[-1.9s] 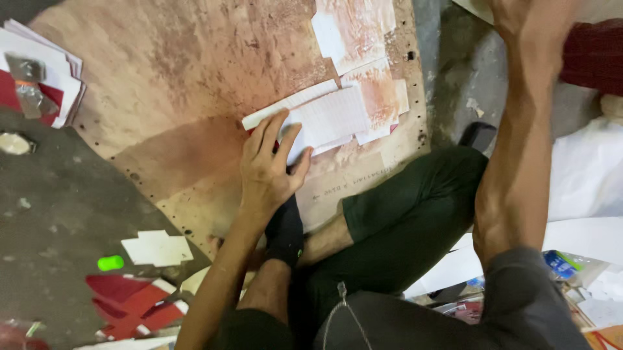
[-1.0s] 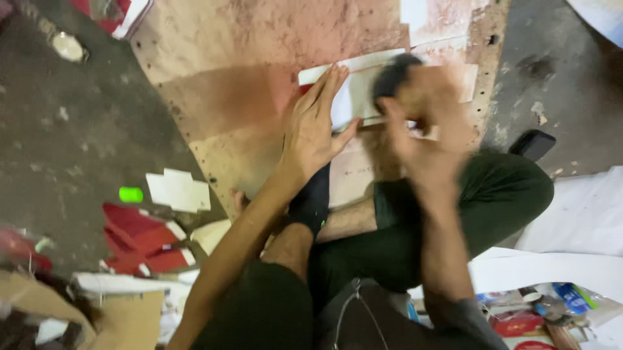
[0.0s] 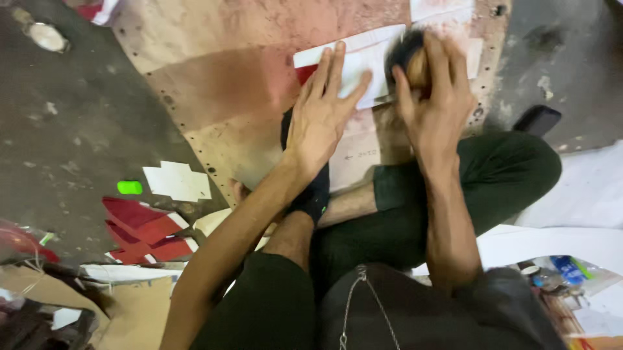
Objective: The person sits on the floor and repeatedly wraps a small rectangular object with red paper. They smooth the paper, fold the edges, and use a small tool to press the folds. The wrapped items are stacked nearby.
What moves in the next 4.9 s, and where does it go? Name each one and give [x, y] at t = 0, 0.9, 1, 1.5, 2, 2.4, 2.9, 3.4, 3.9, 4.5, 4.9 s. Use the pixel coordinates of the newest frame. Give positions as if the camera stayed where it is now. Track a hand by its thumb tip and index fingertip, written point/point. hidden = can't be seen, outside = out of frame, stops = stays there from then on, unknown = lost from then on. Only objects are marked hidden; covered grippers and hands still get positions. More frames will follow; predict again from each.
black-bristled brush with wooden handle: [414, 66] [372, 98] [383, 104] [408, 77] [422, 61] [403, 97] [412, 70] [379, 102] outside outside outside
stack of red and white box blanks: [358, 68] [358, 68] [358, 68] [358, 68] [358, 68] [358, 68] [358, 68] [358, 68] [360, 76] outside [221, 8]
stack of red and white box blanks: hidden hidden hidden hidden hidden hidden hidden hidden hidden [362, 68] [378, 80]
left hand: [355, 115]/[368, 77] [344, 111]/[328, 38] [345, 116]/[338, 45] [340, 99]/[357, 61] [338, 105]/[363, 79] [337, 107]/[369, 76] [333, 113]/[363, 77] [352, 108]/[325, 36] [334, 89]/[349, 51] [261, 28]/outside [358, 83]/[372, 20]
right hand: [406, 89]/[431, 62] [368, 103]/[392, 74] [367, 93]/[394, 64] [400, 64]/[430, 33] [418, 78]/[434, 53] [394, 78]/[420, 50] [398, 70]/[435, 41] [357, 85]/[391, 57] outside [351, 108]/[408, 36] [392, 102]/[427, 56]

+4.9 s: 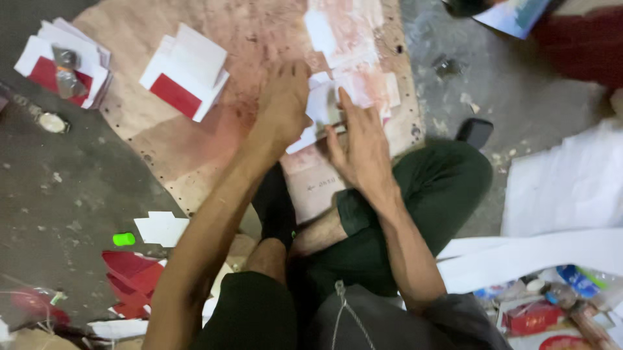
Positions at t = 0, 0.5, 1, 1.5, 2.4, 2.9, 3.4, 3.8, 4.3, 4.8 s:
stack of red and white box blanks: [319, 112] [321, 101] [275, 140] [269, 122] [263, 110] [267, 129] [263, 134] [278, 162] [262, 141] [260, 125]
left hand: [308, 118]/[306, 67] [301, 100]/[306, 74] [230, 156]/[249, 141] [255, 157]/[252, 129] [254, 156]/[251, 139] [253, 140]/[246, 128] [257, 152]/[252, 140] [263, 162]/[249, 139] [261, 154]/[252, 140] [257, 163]/[249, 142]
right hand: [332, 127]/[348, 86] [449, 74]/[467, 67] [300, 149]/[300, 144] [277, 144]/[286, 135] [306, 151]/[312, 143] [296, 140]/[296, 125] [302, 157]/[295, 147] [303, 155]/[301, 142] [304, 154]/[307, 140] [314, 154]/[313, 146]

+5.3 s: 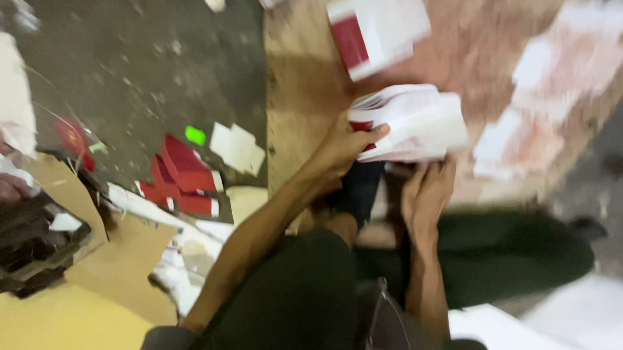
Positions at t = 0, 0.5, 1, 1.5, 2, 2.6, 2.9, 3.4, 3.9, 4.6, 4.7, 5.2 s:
stack of red and white box blanks: [407, 123] [402, 144] [403, 147] [397, 155] [394, 157] [386, 115] [390, 138] [399, 140] [394, 125] [401, 97] [397, 110] [394, 96]
left hand: [395, 141]/[392, 125] [377, 143]/[376, 130] [395, 143]/[391, 122] [393, 151]/[387, 131] [373, 149]/[371, 123] [372, 142]/[369, 122] [382, 140]/[378, 119] [392, 135]/[385, 110] [390, 118]/[381, 88] [381, 111]/[371, 87] [385, 99]/[374, 64] [384, 101]/[376, 74]
right hand: [424, 179]/[427, 170] [421, 180]/[428, 166] [426, 185]/[429, 169] [426, 161]/[424, 153] [420, 166]/[422, 151] [412, 170]/[416, 159] [425, 160]/[425, 146] [425, 159]/[428, 138] [422, 141]/[424, 121] [421, 139]/[427, 127] [428, 124]/[439, 106] [424, 124]/[435, 106]

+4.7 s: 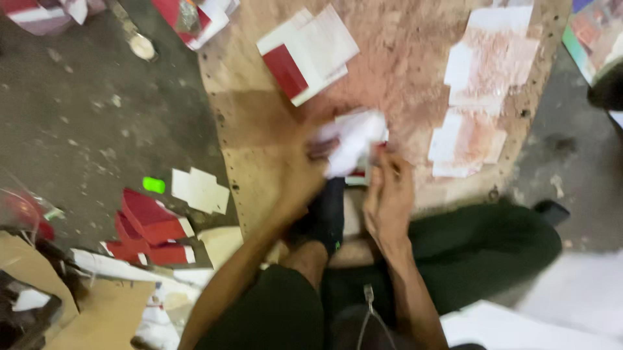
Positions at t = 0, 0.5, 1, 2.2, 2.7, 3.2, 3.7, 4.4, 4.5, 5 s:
stack of red and white box blanks: [348, 143] [343, 130] [343, 129] [349, 154] [326, 157] [337, 148] [335, 139] [355, 153] [340, 119] [334, 109]
left hand: [335, 134]/[320, 105] [334, 136]/[325, 113] [336, 140]/[328, 127] [336, 146]/[325, 130] [323, 161]/[317, 148] [332, 155]/[323, 142] [326, 174]/[316, 158] [339, 153]/[324, 135] [333, 141]/[319, 128] [323, 141]/[315, 134]
right hand: [377, 152]/[383, 135] [373, 153]/[379, 135] [373, 166]/[375, 148] [367, 163]/[377, 143] [359, 202]/[363, 187] [368, 188]/[371, 175] [365, 182]/[368, 172] [367, 171]/[371, 156] [368, 180]/[372, 162] [361, 174]/[367, 162]

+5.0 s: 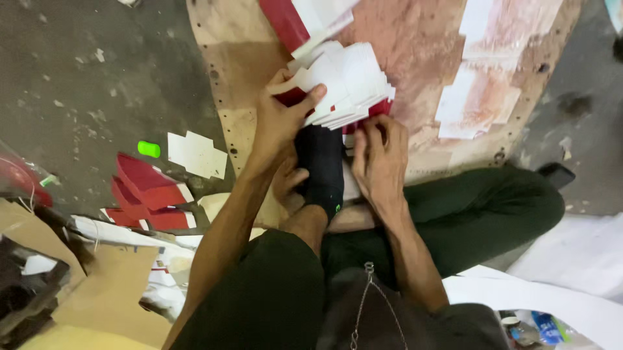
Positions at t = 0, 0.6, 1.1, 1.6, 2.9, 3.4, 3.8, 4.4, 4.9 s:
stack of red and white box blanks: [307, 17] [307, 17] [307, 17] [307, 17] [307, 17] [301, 25] [304, 93] [351, 150] [328, 127]
stack of red and white box blanks: [339, 86] [355, 126] [349, 130] [339, 103] [360, 129] [358, 144] stops
left hand: [328, 120]/[319, 114] [346, 121]/[332, 103] [341, 135]/[326, 114] [333, 130]/[326, 122] [359, 142]/[360, 112] [332, 108]/[325, 78] [322, 104]/[320, 92] [335, 139]/[342, 114] [307, 141]/[312, 122]
right hand: [367, 154]/[373, 142] [372, 144]/[383, 121] [370, 161]/[377, 149] [366, 161]/[373, 146] [378, 119]/[387, 94] [344, 46]/[374, 19] [361, 114]/[366, 97] [364, 138]/[379, 127] [375, 213]/[390, 175]

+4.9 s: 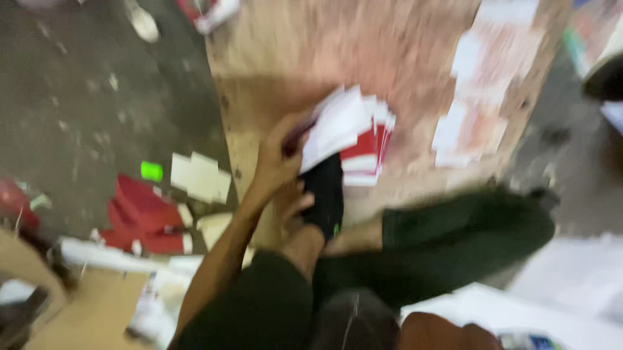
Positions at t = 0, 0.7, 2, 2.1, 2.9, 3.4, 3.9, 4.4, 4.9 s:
stack of red and white box blanks: [331, 128] [346, 164] [327, 122] [340, 166] [333, 127] [329, 127] [318, 118] [324, 116] [283, 113]
left hand: [307, 146]/[311, 127] [330, 157]/[332, 131] [322, 171]/[314, 161] [327, 162]/[321, 142] [321, 152]/[317, 139] [314, 148]/[309, 139] [315, 142]/[308, 128] [310, 128]/[308, 115] [273, 124]/[265, 108]
right hand: [375, 213]/[389, 175] [366, 163]/[370, 150] [369, 172]/[371, 158] [368, 165]/[372, 149] [362, 171]/[370, 156] [358, 170]/[369, 159] [362, 172]/[370, 158] [363, 168]/[364, 153] [349, 98]/[376, 84]

